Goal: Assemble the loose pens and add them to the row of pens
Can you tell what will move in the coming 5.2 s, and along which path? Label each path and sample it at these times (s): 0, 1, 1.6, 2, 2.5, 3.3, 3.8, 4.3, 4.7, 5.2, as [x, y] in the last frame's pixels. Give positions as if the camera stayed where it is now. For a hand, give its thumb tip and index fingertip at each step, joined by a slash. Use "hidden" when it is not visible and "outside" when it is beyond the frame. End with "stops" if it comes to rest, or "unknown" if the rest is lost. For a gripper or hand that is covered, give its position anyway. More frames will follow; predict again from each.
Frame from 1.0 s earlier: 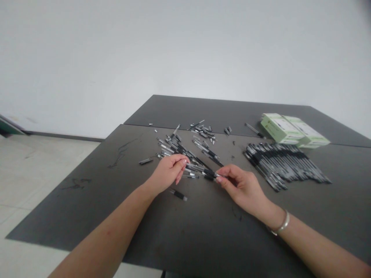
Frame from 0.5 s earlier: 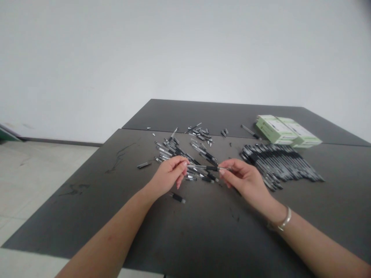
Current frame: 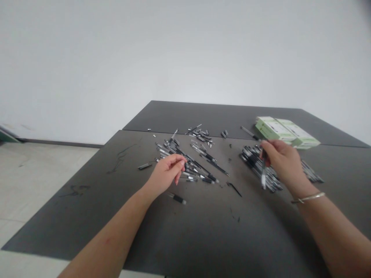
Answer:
clear pen with black grip: [264, 166] [251, 172] [253, 174] [254, 175] [254, 175] hidden hidden hidden hidden hidden
clear pen with black grip: hidden hidden hidden hidden hidden hidden hidden [201, 167] [198, 167] [193, 168]
right hand: [260, 144]/[259, 151] [241, 161]/[241, 161] [243, 162]/[239, 161] [240, 149]/[235, 147] [221, 136]/[220, 130] [207, 159]/[198, 150] [206, 164]/[207, 164] [209, 162]/[210, 164] [210, 169]/[210, 171] [207, 175]/[205, 172]

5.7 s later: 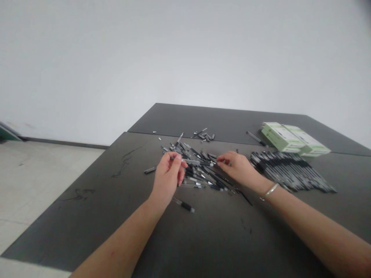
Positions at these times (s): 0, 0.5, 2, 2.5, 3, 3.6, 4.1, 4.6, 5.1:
clear pen with black grip: [190, 162] [188, 160] [190, 163] [191, 163] [191, 164] [191, 165] [200, 168] [201, 168] [193, 161]
thin black ink refill: hidden [230, 181] [228, 178] [228, 179] [227, 179] [227, 180] [232, 178] [225, 173] hidden
left hand: [182, 155]/[181, 160] [179, 153]/[177, 160] [179, 154]/[176, 161] [179, 154]/[175, 161] [179, 154]/[176, 160] [181, 154]/[178, 161] [190, 159]/[187, 165] [190, 160]/[187, 165] [183, 158]/[180, 160]
right hand: [220, 163]/[217, 162] [215, 165]/[215, 166] [236, 186]/[237, 185] [237, 187]/[237, 186] [237, 189]/[237, 190] [238, 190]/[237, 193] [234, 185]/[227, 178] [234, 179]/[231, 171] [228, 163]/[223, 161]

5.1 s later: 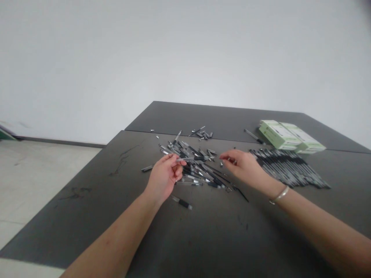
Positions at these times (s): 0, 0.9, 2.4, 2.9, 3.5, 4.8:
clear pen with black grip: [190, 159] [194, 160] [204, 167] [205, 169] stops
small silver pen tip: [221, 164] [219, 161] [227, 171] [227, 174] stops
left hand: [180, 156]/[178, 158] [182, 156]/[179, 159] [189, 159]/[188, 164] [192, 161]/[191, 165] stops
right hand: [226, 160]/[221, 159] [220, 164]/[219, 164] [228, 177]/[226, 172] [228, 177]/[224, 173] [227, 175]/[225, 182] [226, 177]/[226, 184]

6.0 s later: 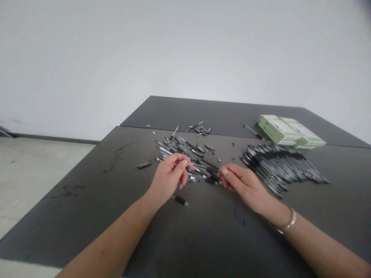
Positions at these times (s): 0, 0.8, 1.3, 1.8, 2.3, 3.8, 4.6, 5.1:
clear pen with black grip: [202, 168] [202, 168] [189, 157] [187, 155] [180, 152] [192, 160] [195, 165] [198, 161]
small silver pen tip: [221, 171] [222, 172] [209, 158] [206, 154] [201, 150] hidden hidden hidden
clear pen cap: hidden hidden hidden hidden [210, 155] [219, 164] [214, 168] [219, 162]
left hand: [189, 161]/[189, 163] [189, 160]/[189, 163] [175, 151]/[173, 152] [173, 149]/[170, 150] [169, 149]/[166, 150] [179, 153]/[174, 156] [185, 158]/[181, 161] [186, 158]/[186, 160]
right hand: [222, 172]/[222, 183] [224, 168]/[222, 182] [219, 178]/[214, 175] [217, 184]/[213, 179] [209, 158]/[205, 157] [220, 167]/[217, 163] [216, 172]/[213, 170] [220, 165]/[217, 163]

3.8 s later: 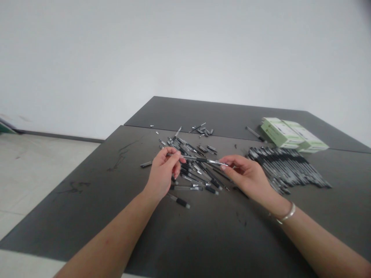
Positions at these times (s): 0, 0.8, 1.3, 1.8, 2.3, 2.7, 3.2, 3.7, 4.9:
clear pen with black grip: [196, 159] [199, 165] [202, 161] [246, 154] [255, 178] [256, 178] [264, 186] hidden hidden
clear pen cap: [221, 164] [217, 168] [222, 163] [261, 140] [240, 162] [242, 163] hidden hidden hidden
left hand: [183, 153]/[178, 155] [189, 158]/[184, 161] [190, 157]/[189, 159] [189, 158]/[190, 158] [185, 159]/[185, 156] [184, 158]/[184, 156] [182, 157]/[182, 154] [180, 155]/[179, 153] [179, 155]/[178, 153]
right hand: [223, 168]/[219, 164] [219, 173]/[216, 171] [222, 166]/[219, 164] [251, 146]/[246, 152] [244, 170]/[252, 173] [247, 168]/[254, 172] [230, 157]/[231, 159] [197, 152]/[199, 153] [195, 152]/[196, 153]

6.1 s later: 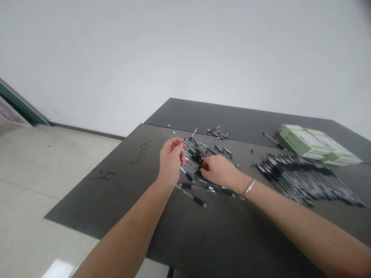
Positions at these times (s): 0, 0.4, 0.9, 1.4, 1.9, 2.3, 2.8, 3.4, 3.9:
clear pen barrel with black grip: [194, 161] [195, 152] [193, 151] [194, 152] [207, 173] [212, 183] [200, 159] [202, 161] [202, 161]
thin black ink refill: hidden hidden [236, 180] [237, 179] [234, 164] [255, 154] [246, 177] [235, 196] [236, 198]
left hand: [185, 145]/[183, 143] [199, 148]/[198, 150] [195, 145]/[198, 154] [197, 146]/[201, 155] [218, 166]/[219, 176] [227, 181]/[226, 190] [205, 150]/[204, 161] [200, 145]/[201, 155] [200, 145]/[200, 155]
right hand: [203, 169]/[206, 172] [206, 164]/[207, 168] [231, 167]/[228, 167] [229, 170]/[229, 172] [232, 166]/[234, 171] [250, 157]/[249, 155] [240, 169]/[235, 172] [227, 197]/[225, 202] [227, 196]/[225, 201]

